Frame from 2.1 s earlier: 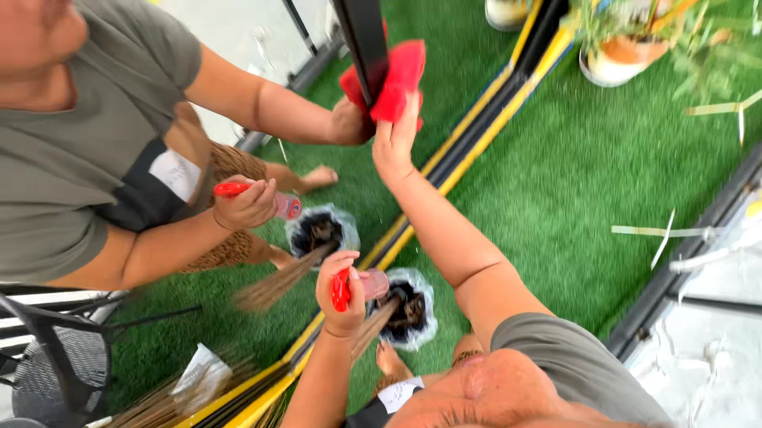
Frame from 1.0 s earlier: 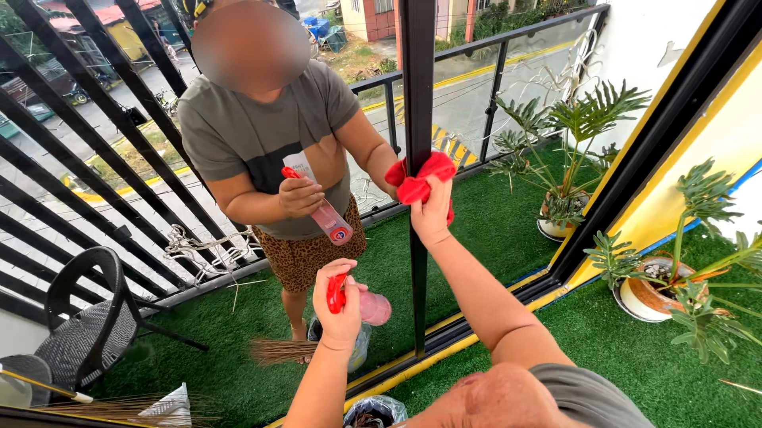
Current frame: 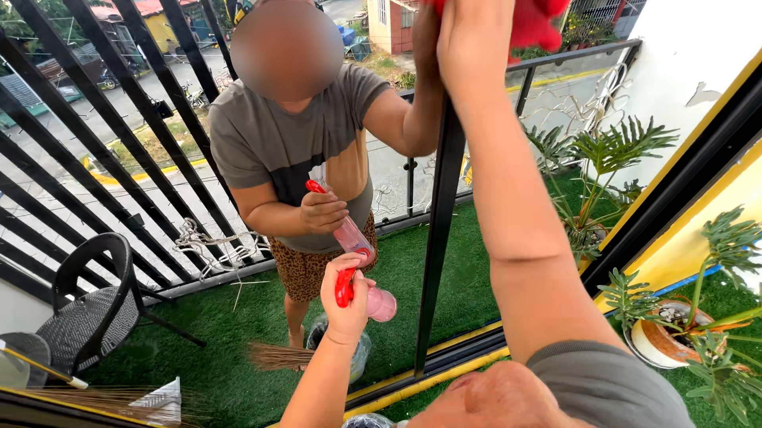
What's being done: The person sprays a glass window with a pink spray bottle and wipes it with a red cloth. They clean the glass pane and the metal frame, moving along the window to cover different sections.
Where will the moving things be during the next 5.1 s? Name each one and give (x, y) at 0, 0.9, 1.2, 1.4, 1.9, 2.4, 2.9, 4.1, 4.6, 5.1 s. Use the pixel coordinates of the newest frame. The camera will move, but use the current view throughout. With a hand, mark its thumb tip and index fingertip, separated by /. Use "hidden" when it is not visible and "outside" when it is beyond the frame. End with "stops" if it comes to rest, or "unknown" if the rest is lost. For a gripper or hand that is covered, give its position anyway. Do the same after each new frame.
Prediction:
pink spray bottle with red trigger: (369, 298) (260, 395) outside outside outside outside outside outside outside outside
red cloth: (524, 19) (409, 234) (328, 139) (231, 272) (223, 168) (264, 228) hidden (76, 374) (161, 293) (235, 222)
left hand: (359, 273)/(355, 264) (240, 364)/(231, 358) outside outside outside outside outside outside outside outside
right hand: (451, 7)/outside (388, 242)/(379, 224) (265, 170)/(255, 138) (202, 307)/(211, 301) (110, 221)/(123, 205) (232, 262)/(221, 249) outside (51, 405)/(34, 378) unknown

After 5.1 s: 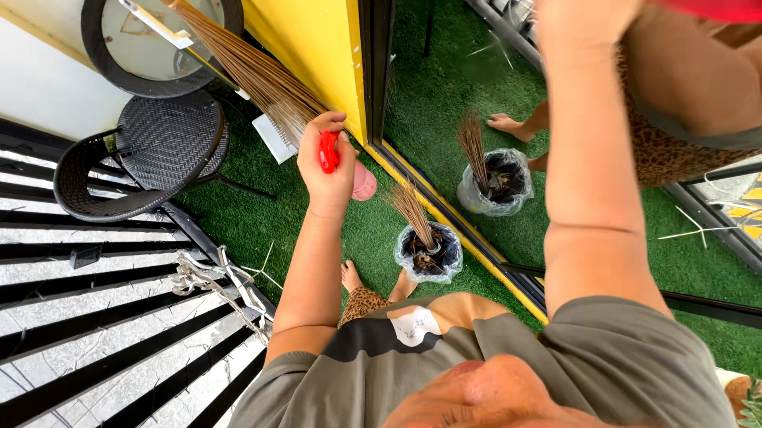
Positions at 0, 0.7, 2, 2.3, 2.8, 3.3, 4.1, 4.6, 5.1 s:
pink spray bottle with red trigger: (351, 172) (332, 206) (301, 299) (292, 305) (304, 290) (428, 249) (471, 269) (475, 293) (487, 304)
red cloth: (708, 8) (501, 208) (423, 266) (369, 272) (366, 266) (478, 276) (527, 326) (726, 233) (710, 219)
plastic-lined waste bin with short broom: (429, 252) (429, 252) (376, 252) (323, 258) (309, 266) stops
left hand: (341, 135)/(337, 129) (317, 187)/(315, 181) (285, 303)/(280, 302) (278, 310)/(273, 309) (291, 289)/(286, 288) (441, 243)/(435, 237) (487, 268)/(486, 260) (490, 280)/(488, 273) (498, 288)/(496, 283)
right hand: (500, 28)/(510, 0) (484, 207)/(485, 209) (410, 251)/(411, 251) (354, 260)/(356, 260) (348, 265)/(354, 264) (472, 277)/(470, 269) (543, 328)/(553, 309) (637, 228)/(684, 197) (674, 227)/(678, 201)

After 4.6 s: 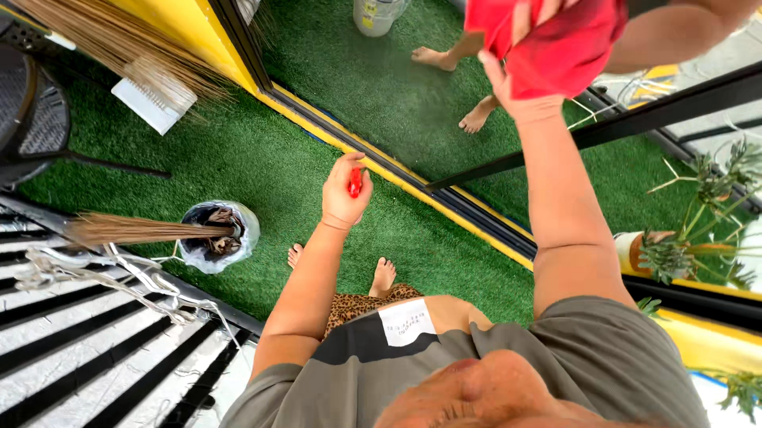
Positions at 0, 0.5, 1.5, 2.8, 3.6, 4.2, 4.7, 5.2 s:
pink spray bottle with red trigger: (355, 190) (369, 198) (416, 195) (389, 183) (318, 172) (272, 148) (237, 129) (216, 138)
red cloth: (560, 48) (550, 46) (684, 68) (462, 94) (479, 72) (471, 35) (415, 77) (354, 56)
left hand: (367, 173)/(362, 165) (377, 179)/(371, 172) (425, 169)/(423, 162) (397, 158)/(394, 150) (319, 142)/(311, 133) (274, 125)/(264, 117) (244, 112)/(232, 103) (223, 124)/(211, 114)
right hand: (488, 72)/(515, 18) (524, 66)/(520, 34) (610, 94)/(614, 57) (460, 101)/(451, 78) (454, 59)/(442, 29) (452, 67)/(443, 41) (410, 89)/(398, 64) (361, 76)/(338, 58)

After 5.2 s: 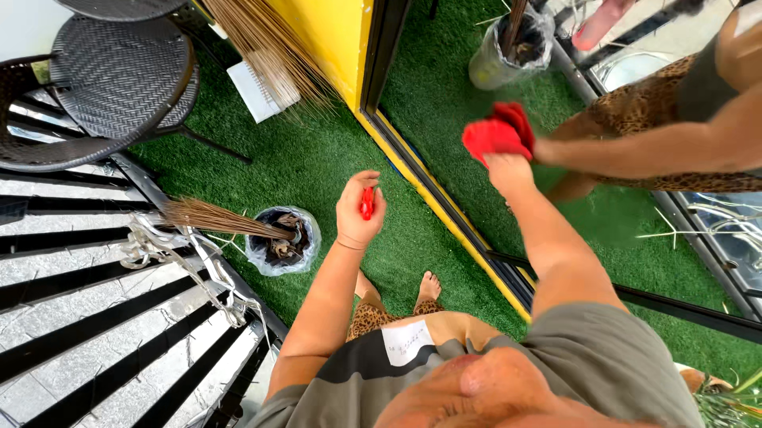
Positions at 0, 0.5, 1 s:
pink spray bottle with red trigger: (368, 206) (362, 194) (367, 179)
red cloth: (494, 140) (476, 42) (427, 12)
left hand: (378, 193)/(374, 184) (370, 180)/(364, 172) (372, 163)/(365, 157)
right hand: (493, 160)/(478, 137) (464, 81)/(448, 52) (414, 16)/outside

